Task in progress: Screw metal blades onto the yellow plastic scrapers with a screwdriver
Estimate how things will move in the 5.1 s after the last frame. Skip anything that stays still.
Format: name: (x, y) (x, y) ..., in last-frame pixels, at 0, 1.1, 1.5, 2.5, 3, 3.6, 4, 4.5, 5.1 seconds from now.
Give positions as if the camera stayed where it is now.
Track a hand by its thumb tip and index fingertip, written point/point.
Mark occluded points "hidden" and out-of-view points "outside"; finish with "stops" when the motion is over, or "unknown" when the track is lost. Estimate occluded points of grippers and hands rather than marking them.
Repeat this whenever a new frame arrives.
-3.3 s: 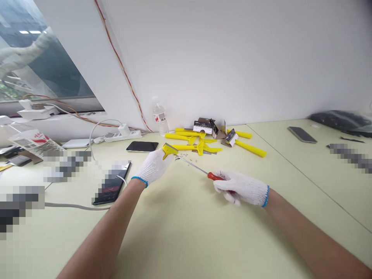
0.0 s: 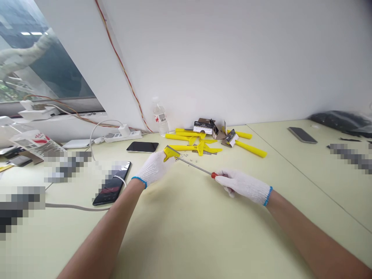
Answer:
yellow plastic scraper: (167, 158) (168, 159) (167, 159) (166, 158) (164, 166) (161, 172) (160, 172) (163, 175) (168, 175)
right hand: (214, 177)/(221, 185) (216, 184)/(220, 186) (216, 173)/(222, 186) (226, 177)/(224, 179) (202, 168)/(205, 167) (177, 160)/(180, 156) (183, 160)/(186, 154) (183, 156)/(186, 154) (184, 158)/(188, 159)

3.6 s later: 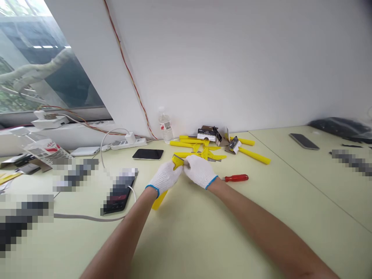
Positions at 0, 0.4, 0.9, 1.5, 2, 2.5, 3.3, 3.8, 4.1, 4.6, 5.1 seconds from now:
yellow plastic scraper: (167, 180) (167, 179) (169, 183) (173, 182) (174, 181) (175, 170) (179, 169) (177, 177) (176, 181) stops
metal scraper blade: (179, 157) (179, 158) (180, 158) (182, 159) (184, 157) (187, 155) hidden hidden hidden hidden hidden
left hand: (184, 164)/(181, 165) (184, 165)/(181, 166) (186, 167)/(184, 168) (187, 164)/(187, 167) (188, 165)/(188, 168) (186, 163)/(184, 166) (194, 166)/(190, 159) (192, 163)/(190, 161) (192, 164)/(190, 165) (190, 163)/(189, 164) (189, 161)/(189, 163)
right hand: (182, 167)/(185, 163) (188, 167)/(190, 161) (188, 163)/(191, 161) (189, 165)/(193, 166) (193, 160)/(196, 165) (196, 153)/(199, 161) (196, 163)/(200, 167) (192, 163)/(190, 159) (192, 166)/(191, 160) (194, 165)/(193, 164) (193, 162)/(190, 162)

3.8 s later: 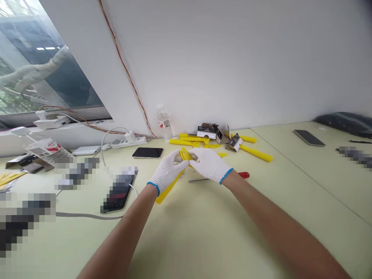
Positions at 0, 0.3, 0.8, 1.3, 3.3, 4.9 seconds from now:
yellow plastic scraper: (176, 176) (174, 180) (175, 182) (173, 181) (166, 186) hidden
right hand: (191, 161)/(189, 157) (192, 165)/(190, 158) (193, 163)/(192, 162) (192, 161)/(189, 160) (190, 168)/(195, 172) unknown

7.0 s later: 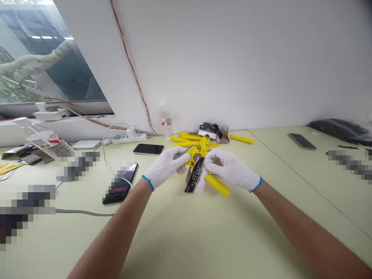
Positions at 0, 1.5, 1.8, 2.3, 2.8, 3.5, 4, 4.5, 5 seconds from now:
red-handled screwdriver: (218, 173) (218, 173) (218, 173) (218, 173) (217, 174) (225, 168) (222, 172) (223, 171) (225, 168)
yellow plastic scraper: (208, 177) (185, 164) (190, 167) (207, 150) (171, 164) (170, 170) (175, 169) (179, 168) (178, 163)
printed cardboard sleeve: (196, 175) hidden (224, 134) stops
left hand: (192, 155)/(188, 160) (173, 148)/(171, 154) (179, 149)/(176, 157) (188, 149)/(188, 153) (182, 151)/(182, 158) (178, 160)/(176, 160) (186, 161)/(183, 163) (191, 163)/(181, 163) (189, 160)/(182, 158)

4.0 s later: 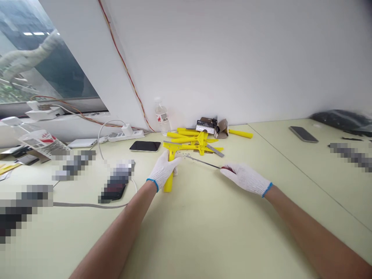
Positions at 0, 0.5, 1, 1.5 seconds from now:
yellow plastic scraper: (170, 166) (174, 165) (173, 160) (182, 149)
left hand: (182, 157)/(179, 159) (187, 159)/(177, 160) (186, 156)/(179, 155) (189, 152)/(183, 152)

